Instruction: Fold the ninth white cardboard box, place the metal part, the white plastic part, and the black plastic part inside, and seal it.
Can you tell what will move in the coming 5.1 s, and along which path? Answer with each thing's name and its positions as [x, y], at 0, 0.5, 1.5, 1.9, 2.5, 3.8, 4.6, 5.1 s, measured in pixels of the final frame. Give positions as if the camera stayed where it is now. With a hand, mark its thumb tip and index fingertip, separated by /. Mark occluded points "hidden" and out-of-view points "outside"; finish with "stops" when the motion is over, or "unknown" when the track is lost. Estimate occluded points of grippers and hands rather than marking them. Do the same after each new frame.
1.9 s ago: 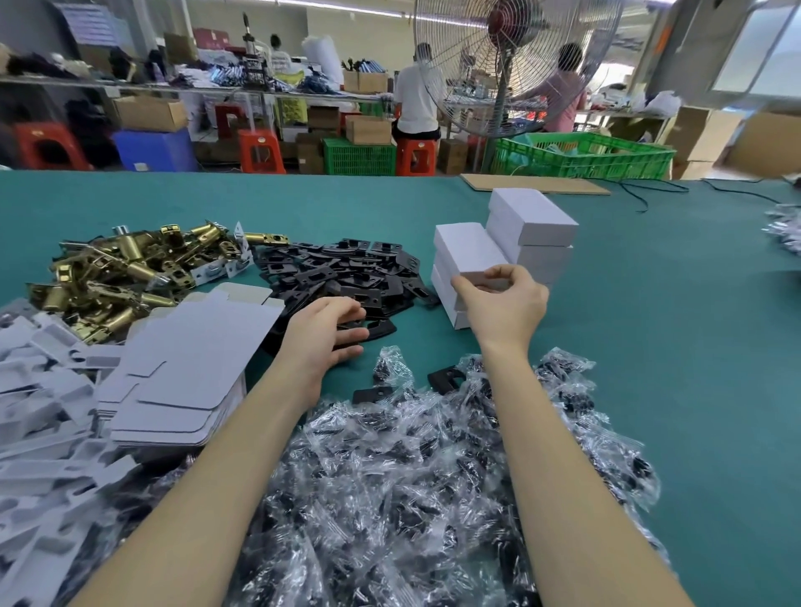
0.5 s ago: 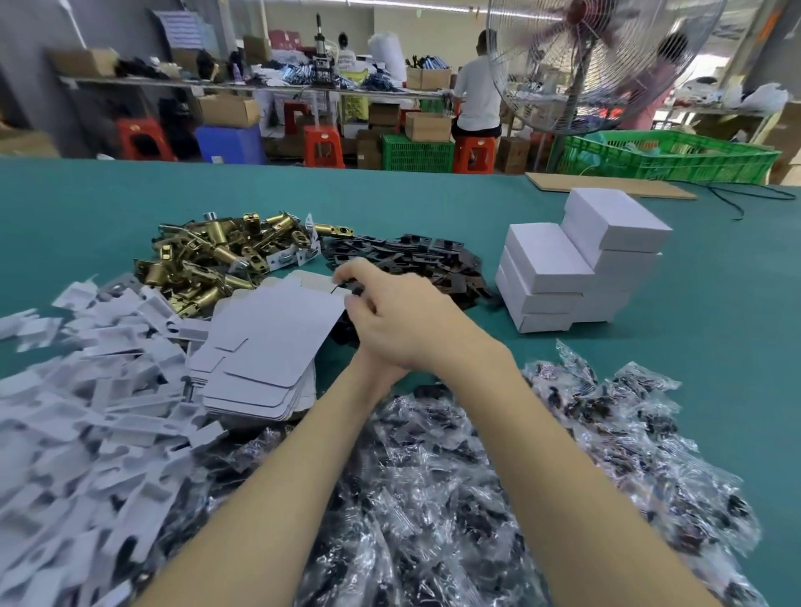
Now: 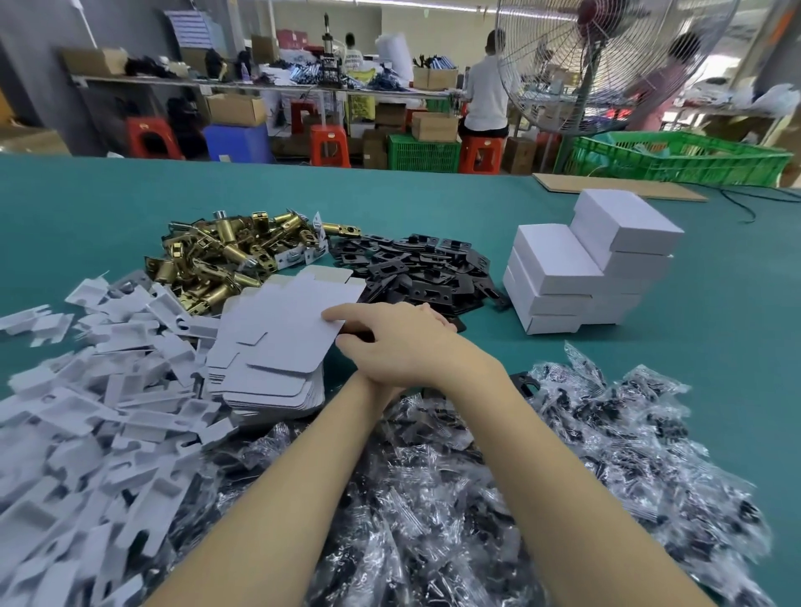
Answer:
white cardboard box: [300, 323] [404, 249] [426, 249] [443, 252] [444, 256] [451, 283] [448, 287] [448, 293]
right hand: [345, 331]/[315, 313] [456, 209]/[428, 238] [463, 263]/[445, 183] [475, 244]/[462, 196] [466, 240]/[478, 210] [473, 255]/[477, 232] [466, 259]/[466, 235] [464, 258]/[462, 226]

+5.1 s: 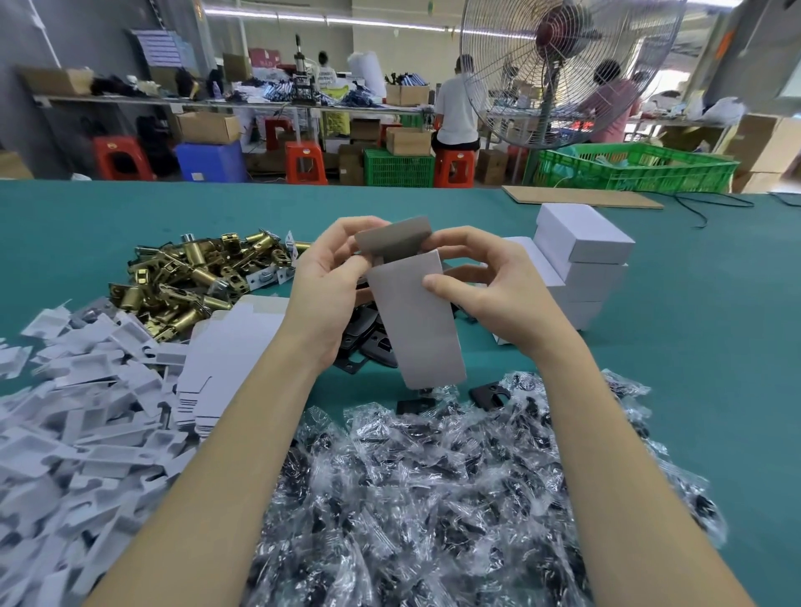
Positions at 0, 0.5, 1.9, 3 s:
white cardboard box: [416, 310] [418, 314] [416, 324] [421, 284]
left hand: [371, 252]/[390, 235] [397, 243]/[391, 237] [398, 270]/[402, 250] [378, 282]/[403, 313]
right hand: [428, 277]/[424, 245] [429, 277]/[423, 247] [427, 278]/[417, 256] [440, 270]/[436, 231]

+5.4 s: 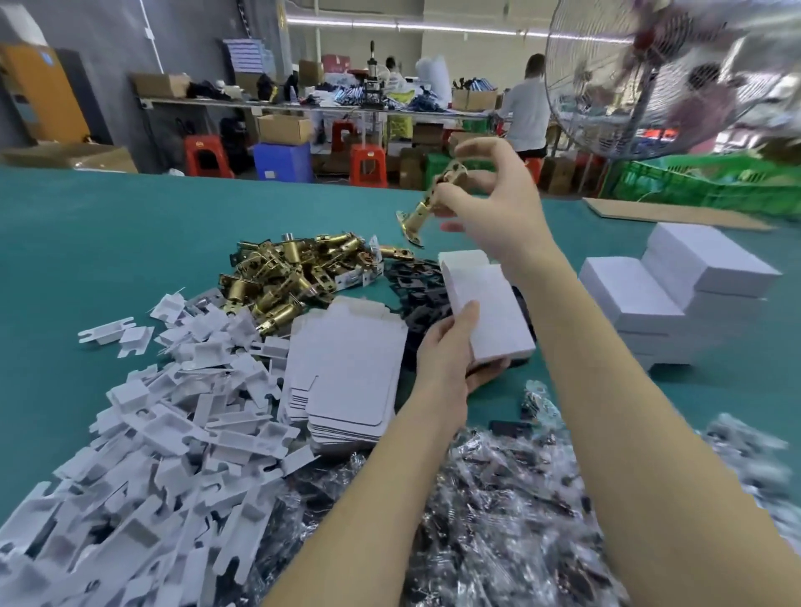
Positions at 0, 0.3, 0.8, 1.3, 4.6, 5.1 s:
white cardboard box: [487, 308] [515, 323] [524, 319] [529, 333] [501, 338] [505, 309]
brass door latch: [429, 204] [546, 237] [561, 245] [539, 289] hidden hidden
white plastic part: hidden hidden hidden hidden [402, 277] [573, 237]
left hand: [476, 307]/[476, 315] [501, 316]/[501, 329] [515, 331]/[512, 326] [532, 368]/[532, 329] [513, 358]/[502, 332] [508, 362]/[488, 340]
right hand: [442, 189]/[455, 159] [569, 226]/[578, 202] [589, 243]/[592, 214] [565, 288]/[521, 283] [401, 275]/[390, 265] [561, 239]/[563, 224]

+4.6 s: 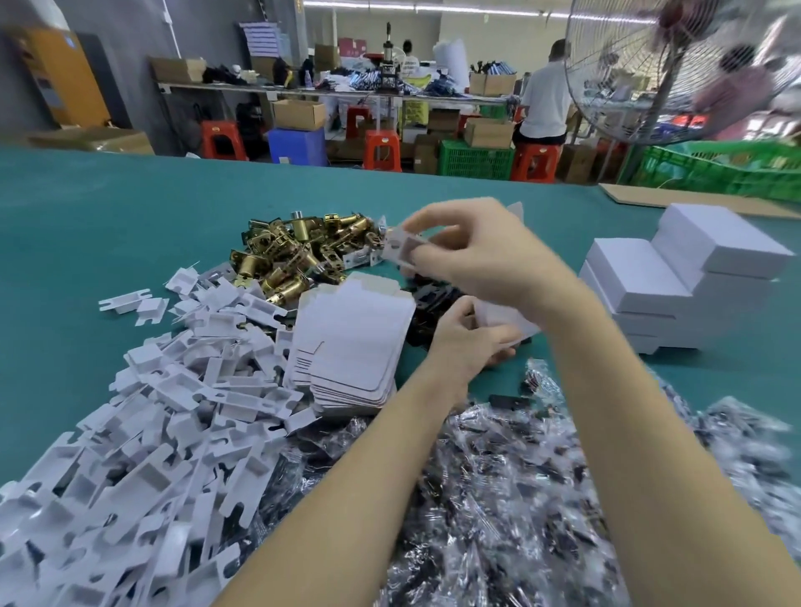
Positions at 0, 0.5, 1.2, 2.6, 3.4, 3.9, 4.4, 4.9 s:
white cardboard box: [503, 315] [508, 287] [508, 284] [534, 302] [519, 300] [498, 296] [495, 292] [503, 290]
white plastic part: [403, 248] [575, 208] [539, 250] hidden [534, 274] [503, 257] [494, 265] hidden
left hand: [514, 335]/[505, 309] [510, 339]/[490, 318] [510, 335]/[496, 311] [521, 335]/[517, 325] [526, 355]/[516, 310] [518, 340]/[498, 305] [523, 337]/[492, 313] [528, 329]/[503, 309]
right hand: [402, 245]/[392, 235] [563, 211]/[565, 195] [546, 235]/[549, 237] [585, 271]/[564, 280] [537, 251]/[532, 258] [502, 235]/[496, 238] [504, 247]/[487, 257] [510, 235]/[493, 241]

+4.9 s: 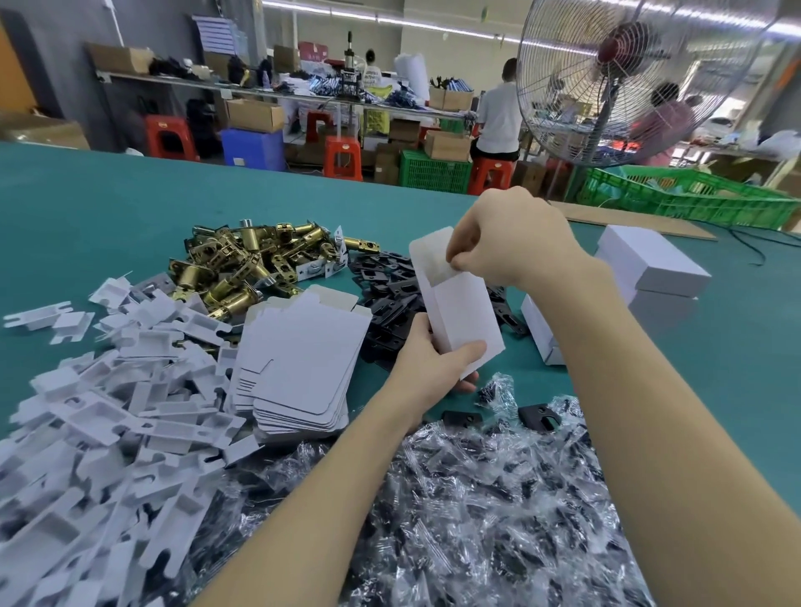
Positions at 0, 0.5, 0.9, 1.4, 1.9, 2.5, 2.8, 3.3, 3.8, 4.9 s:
white cardboard box: [457, 305] [436, 294] [439, 296] [445, 298] [445, 299] [457, 302] [470, 308] [492, 319] stops
black plastic plate: hidden hidden hidden hidden [501, 335] [514, 274] [522, 252] [525, 251] [487, 266] hidden
left hand: [481, 345]/[456, 324] [449, 324]/[434, 308] [451, 329]/[439, 312] [452, 332]/[443, 313] [453, 332]/[443, 314] [465, 340]/[455, 319] [477, 350]/[467, 327] [494, 364]/[485, 331] stops
right hand: [463, 253]/[447, 258] [475, 350]/[465, 326] [465, 353]/[452, 331] [474, 358]/[479, 338] [504, 324]/[498, 330] [531, 273]/[526, 255] [544, 263]/[532, 247] [539, 228]/[534, 232] [500, 246]/[494, 254] [494, 266]/[531, 303]

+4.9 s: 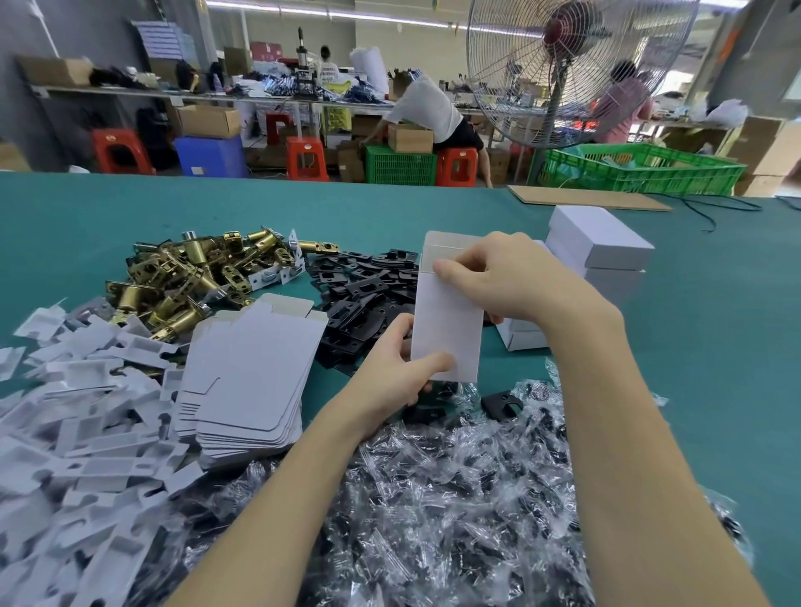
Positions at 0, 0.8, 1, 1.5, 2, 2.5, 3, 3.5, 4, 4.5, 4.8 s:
white cardboard box: [447, 315] [440, 306] [400, 289] [414, 295] [423, 304] [429, 313] [425, 311] [424, 302] [435, 316] [439, 321] [439, 323]
small clear bag of screws: [462, 398] [462, 398] [462, 398] [473, 323] [437, 243] [426, 287] hidden hidden hidden hidden hidden
left hand: [451, 359]/[442, 329] [446, 348]/[429, 325] [417, 328]/[396, 312] [427, 336]/[406, 316] [437, 352]/[420, 312] [442, 352]/[422, 319] [439, 349]/[420, 317] [437, 351]/[424, 313] [449, 312]/[440, 317] [441, 299]/[406, 282] [427, 290]/[429, 288]
right hand: [441, 258]/[480, 291] [449, 233]/[452, 247] [475, 303]/[468, 307] [479, 320]/[486, 310] [462, 234]/[439, 230] [449, 267]/[422, 271] [468, 272]/[408, 290] [469, 227]/[464, 245] [469, 261]/[421, 303] [457, 290]/[438, 314] [453, 288]/[435, 315]

